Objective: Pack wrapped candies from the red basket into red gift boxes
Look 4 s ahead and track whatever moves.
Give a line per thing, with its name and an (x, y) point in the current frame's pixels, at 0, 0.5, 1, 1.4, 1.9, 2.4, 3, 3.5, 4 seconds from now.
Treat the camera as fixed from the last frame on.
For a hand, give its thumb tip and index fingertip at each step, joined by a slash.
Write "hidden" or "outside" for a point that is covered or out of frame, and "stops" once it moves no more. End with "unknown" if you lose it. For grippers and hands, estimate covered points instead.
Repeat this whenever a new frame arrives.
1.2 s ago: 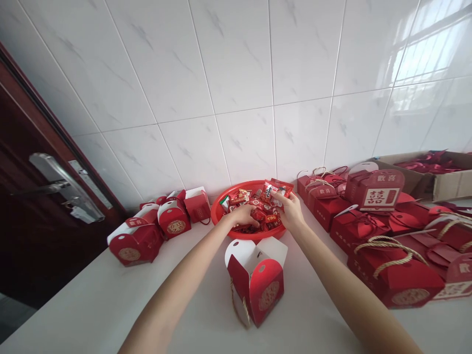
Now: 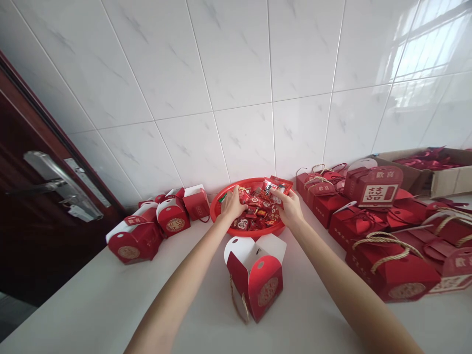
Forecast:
red gift box with white lining and rope handle: (255, 278) (255, 278) (255, 278) (255, 278) (257, 278) (252, 285) (245, 278) (249, 275) (244, 273)
bunch of red and white wrapped candies: (277, 188) (278, 188) (279, 187) (279, 187) (264, 197) (249, 215) (238, 249) (244, 266) (242, 269)
small orange and gold wrapped candy: hidden hidden (246, 193) (257, 234) hidden hidden hidden hidden hidden
left hand: (250, 205)/(244, 190) (264, 217)/(259, 214) (251, 197)/(249, 202) (257, 234)/(260, 224) (239, 249)/(241, 250) (231, 271)/(242, 246) (231, 265)/(245, 244) (223, 268)/(246, 237) (227, 262)/(247, 233)
right hand: (270, 187)/(275, 187) (269, 188)/(277, 188) (272, 187)/(277, 188) (271, 188)/(276, 188) (261, 203)/(262, 195) (247, 221)/(242, 212) (248, 258)/(240, 243) (252, 267)/(241, 262) (256, 260)/(253, 270)

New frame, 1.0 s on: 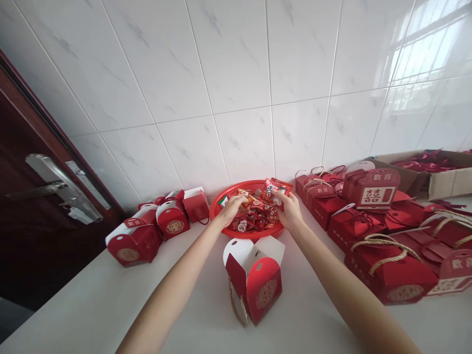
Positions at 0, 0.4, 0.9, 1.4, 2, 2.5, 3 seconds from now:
red gift box with white lining and rope handle: (254, 280) (254, 280) (256, 281) (252, 288) (244, 280) (248, 278) (243, 275)
bunch of red and white wrapped candies: (278, 189) (278, 189) (263, 199) (248, 217) (237, 251) (243, 268) (241, 271)
small orange and gold wrapped candy: (246, 195) (256, 236) hidden hidden hidden hidden hidden
left hand: (250, 199)/(248, 205) (256, 236)/(259, 226) (238, 251)/(240, 252) (231, 273)/(242, 248) (230, 267)/(244, 246) (222, 270)/(245, 239) (227, 264)/(246, 235)
right hand: (271, 190)/(276, 190) (270, 191)/(275, 190) (260, 205)/(261, 197) (246, 223)/(242, 214) (247, 260)/(240, 245) (251, 269)/(241, 264) (255, 262)/(252, 272)

